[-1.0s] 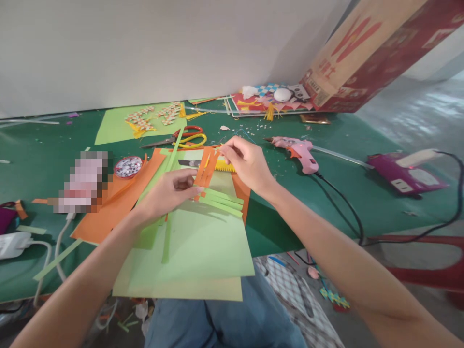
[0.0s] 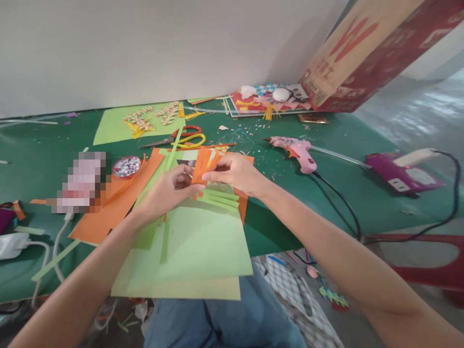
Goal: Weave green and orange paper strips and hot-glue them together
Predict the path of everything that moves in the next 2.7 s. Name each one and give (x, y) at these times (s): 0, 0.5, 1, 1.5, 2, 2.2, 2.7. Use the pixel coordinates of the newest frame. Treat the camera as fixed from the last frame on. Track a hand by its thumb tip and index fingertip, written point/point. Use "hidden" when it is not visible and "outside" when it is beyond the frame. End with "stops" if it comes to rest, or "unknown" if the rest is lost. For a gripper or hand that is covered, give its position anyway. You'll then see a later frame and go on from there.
woven orange and green paper strips: (202, 186) (201, 190) (199, 186) (197, 185) (188, 182) (185, 177) (176, 172)
left hand: (207, 187)/(197, 185) (204, 188)/(184, 198) (205, 180)/(203, 182) (202, 182)/(199, 186) (194, 179)/(191, 185) (189, 176)/(184, 186) (181, 171)/(170, 185)
right hand: (198, 178)/(207, 179) (200, 171)/(216, 177) (223, 134)/(212, 149) (212, 146)/(205, 158) (203, 148)/(199, 146) (190, 131)/(182, 132) (186, 131)/(169, 122)

